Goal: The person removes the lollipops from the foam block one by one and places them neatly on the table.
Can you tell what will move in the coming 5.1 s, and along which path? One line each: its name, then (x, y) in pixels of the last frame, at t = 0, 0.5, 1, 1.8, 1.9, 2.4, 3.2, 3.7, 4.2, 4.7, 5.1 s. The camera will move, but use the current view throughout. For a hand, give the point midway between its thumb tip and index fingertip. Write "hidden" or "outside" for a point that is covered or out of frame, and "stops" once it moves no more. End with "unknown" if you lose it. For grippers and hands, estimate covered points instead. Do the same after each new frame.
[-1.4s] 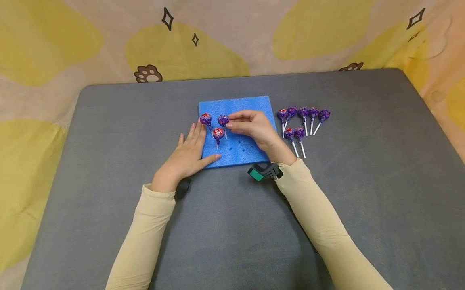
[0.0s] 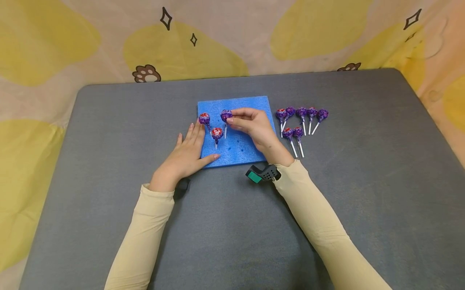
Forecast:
purple wrapped lollipop: (226, 120) (231, 120) (244, 124) (254, 123) (256, 123) (272, 123) (312, 120) (315, 132) (314, 136) stops
right hand: (226, 117) (233, 116) (247, 121) (255, 120) (257, 119) (271, 119) (308, 113) (311, 127) (310, 132) stops

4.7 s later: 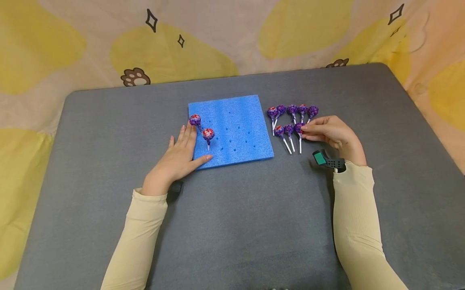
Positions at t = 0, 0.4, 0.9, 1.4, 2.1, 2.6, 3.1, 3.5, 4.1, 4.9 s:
right hand: (300, 128) (300, 130) (302, 131) (303, 133) (308, 126) (275, 125) (241, 131) (220, 129) (212, 132) (206, 134)

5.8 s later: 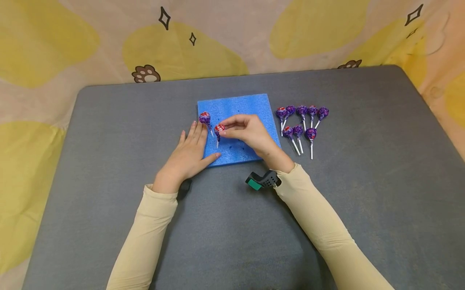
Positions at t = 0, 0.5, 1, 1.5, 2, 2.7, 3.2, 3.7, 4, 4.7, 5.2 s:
purple and red wrapped lollipop: (219, 133) (227, 124) (233, 121) (243, 122) (255, 119) (271, 118) (281, 118) (299, 116) (311, 118) (324, 134) (321, 135)
right hand: (218, 129) (227, 119) (234, 117) (243, 118) (256, 115) (273, 112) (283, 113) (302, 110) (313, 113) (326, 125) (324, 128)

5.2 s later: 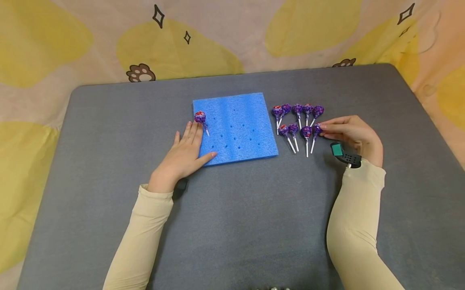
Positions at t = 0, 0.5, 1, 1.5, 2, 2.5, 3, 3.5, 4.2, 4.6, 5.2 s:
purple and red wrapped lollipop: (201, 120) (201, 120) (201, 120) (201, 120) (201, 120) (201, 121) (202, 119) (204, 115) (209, 113) (216, 114) (234, 117)
right hand: (319, 126) (321, 125) (304, 104) (243, 105) (204, 115) (197, 118) (199, 116) (201, 111) (208, 108) (215, 110) (235, 111)

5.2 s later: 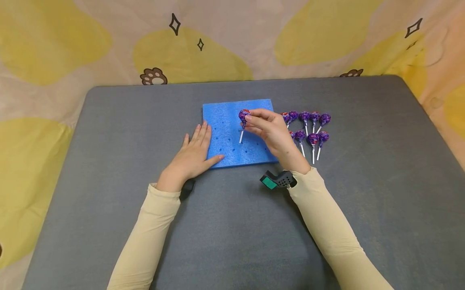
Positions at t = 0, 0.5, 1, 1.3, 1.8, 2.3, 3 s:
purple and red wrapped lollipop: (243, 121) (260, 121) (270, 117) (278, 113) (296, 107) (311, 104) (350, 112)
right hand: (244, 116) (261, 118) (273, 113) (280, 109) (299, 102) (315, 99) (355, 104)

